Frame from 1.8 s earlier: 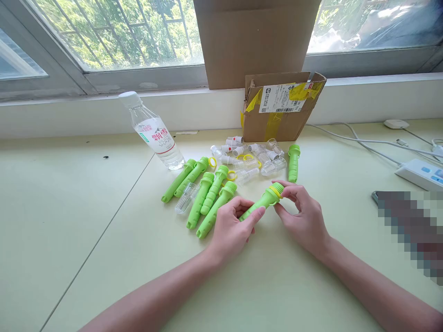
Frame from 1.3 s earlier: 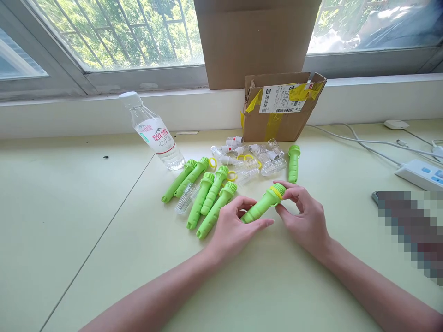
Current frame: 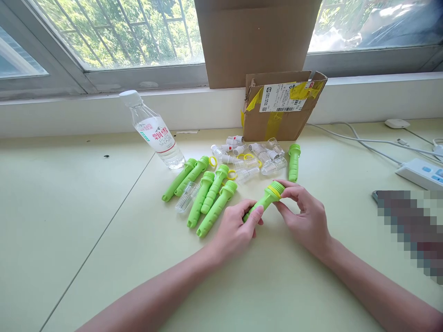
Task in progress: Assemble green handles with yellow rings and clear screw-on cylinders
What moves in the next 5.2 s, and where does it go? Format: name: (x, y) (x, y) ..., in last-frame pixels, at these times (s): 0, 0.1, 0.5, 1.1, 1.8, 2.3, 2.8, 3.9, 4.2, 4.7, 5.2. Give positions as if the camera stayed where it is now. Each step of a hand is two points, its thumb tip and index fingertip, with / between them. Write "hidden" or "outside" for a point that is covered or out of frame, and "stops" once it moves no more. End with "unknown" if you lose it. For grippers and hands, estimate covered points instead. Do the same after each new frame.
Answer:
left hand: (266, 207)/(264, 224) (265, 207)/(263, 225) (273, 215)/(259, 210) (267, 208)/(267, 221) (270, 211)/(269, 221) (273, 215)/(262, 214) (268, 210)/(266, 226) (275, 216)/(262, 212) (272, 214)/(265, 215) (276, 215)/(264, 212) (269, 208)/(268, 221)

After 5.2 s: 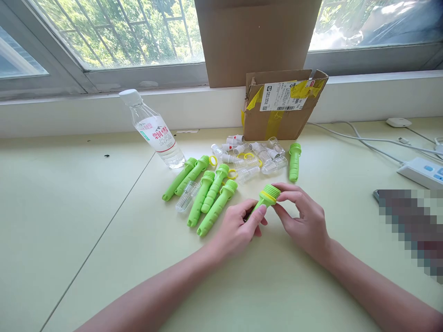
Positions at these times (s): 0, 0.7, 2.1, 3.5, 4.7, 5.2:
green handle with yellow ring: (262, 206) (260, 205) (260, 205) (254, 210) (254, 205) (254, 205)
small white insert with red dot: hidden hidden hidden hidden (271, 148) (276, 140)
left hand: (268, 207)/(268, 220) (271, 210)/(258, 215) (268, 208)/(269, 220) (262, 200)/(265, 208) (260, 202)/(261, 216) (260, 201)/(260, 217)
right hand: (276, 203)/(276, 203) (275, 204)/(273, 202) (275, 203)/(276, 201) (286, 183)/(276, 187) (273, 157)/(267, 151) (269, 151)/(274, 126)

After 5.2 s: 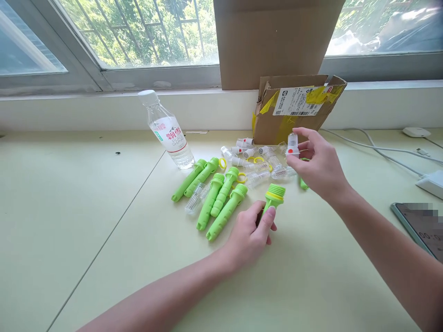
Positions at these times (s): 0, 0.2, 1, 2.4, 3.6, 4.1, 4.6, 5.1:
green handle with yellow ring: (268, 212) (269, 214) (271, 232) (271, 231) (272, 236) (273, 239) (274, 238) (276, 236)
small white insert with red dot: (293, 146) (288, 167) (284, 184) (278, 180) (293, 194) (296, 198) (297, 198) (302, 201)
clear screw-on cylinder: (283, 172) hidden hidden (291, 174) (292, 195) (294, 200) (294, 200) (298, 203)
left hand: (276, 209)/(274, 224) (278, 210)/(276, 224) (285, 217)/(275, 234) (279, 211)/(278, 226) (288, 220)/(271, 237) (292, 226)/(269, 238) stops
right hand: (284, 156)/(290, 131) (285, 171)/(290, 146) (280, 188)/(279, 171) (291, 194)/(275, 184) (289, 185)/(289, 180) (296, 184)/(297, 191) (304, 184)/(296, 189) (310, 181)/(290, 191)

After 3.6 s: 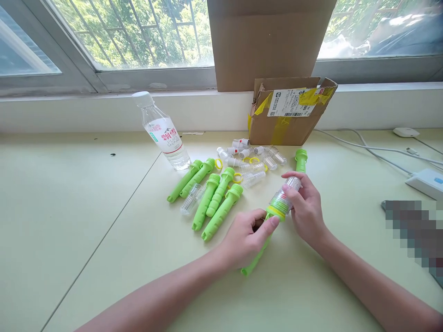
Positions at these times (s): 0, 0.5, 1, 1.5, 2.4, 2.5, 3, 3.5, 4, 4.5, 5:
small white insert with red dot: (286, 194) (289, 198) (290, 197) (294, 200) (291, 199) stops
clear screw-on cylinder: (286, 195) (289, 200) (289, 199) (293, 202) (291, 201) stops
left hand: (281, 219)/(265, 236) (285, 225)/(263, 238) stops
right hand: (282, 185)/(282, 180) (290, 184)/(290, 191) (297, 183)/(289, 189) (302, 180)/(283, 191) (302, 180)/(283, 178) (306, 182)/(283, 176) (292, 184)/(285, 176) (295, 182)/(287, 186) (304, 183)/(283, 181) (305, 183)/(283, 184) (296, 181)/(291, 197)

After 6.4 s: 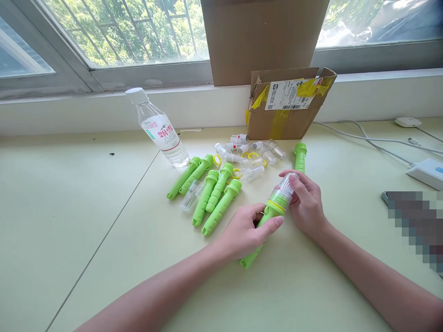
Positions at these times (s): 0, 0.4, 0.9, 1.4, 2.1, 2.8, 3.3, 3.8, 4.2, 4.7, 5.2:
green handle with yellow ring: (264, 230) (263, 228) (260, 229) (262, 228) (271, 254) (277, 261) (277, 265) (277, 261) (275, 258) (275, 262) (272, 261)
small white insert with red dot: (285, 189) (288, 198) (288, 205) (289, 199) (296, 199) hidden hidden hidden hidden hidden hidden
clear screw-on cylinder: (284, 191) (288, 199) (288, 206) (288, 200) (296, 200) (301, 212) (301, 215) (300, 211) (294, 215) (297, 213) (299, 211)
left hand: (283, 218)/(267, 228) (282, 223)/(270, 234) (279, 224)/(274, 237) (280, 222)/(272, 234) (290, 226)/(285, 255) (303, 244)/(291, 257) (303, 250)/(287, 272) (307, 254)/(292, 260) (301, 246)/(288, 256) (303, 247)/(289, 259) (301, 242)/(286, 259)
right hand: (291, 176)/(281, 177) (288, 179)/(292, 190) (293, 183)/(292, 200) (286, 176)/(285, 186) (288, 171)/(301, 188) (299, 172)/(323, 199) (305, 173)/(332, 204) (292, 176)/(317, 199) (284, 182)/(310, 201) (291, 179)/(319, 200) (301, 172)/(324, 197)

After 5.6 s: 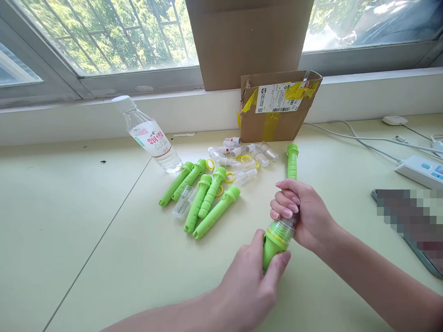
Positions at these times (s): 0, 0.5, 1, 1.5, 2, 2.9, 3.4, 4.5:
green handle with yellow ring: (268, 265) (267, 262) (262, 270) (263, 262) (265, 262) (264, 260) (255, 243) (262, 250)
clear screw-on cylinder: (286, 220) (287, 219) (288, 218) (285, 220) (289, 236) (288, 235) (291, 237) (249, 193)
left hand: (285, 251)/(272, 260) (293, 252)/(280, 259) (286, 245)/(274, 267) (290, 249)/(278, 258) (283, 270)/(268, 269) (275, 269)/(263, 267) (258, 252)/(260, 249) (283, 241)/(284, 218)
right hand: (276, 185)/(302, 203) (284, 185)/(314, 205) (290, 179)/(315, 206) (282, 183)/(309, 204) (285, 188)/(324, 218) (289, 189)/(323, 218) (305, 195)/(348, 246) (243, 219)/(248, 182)

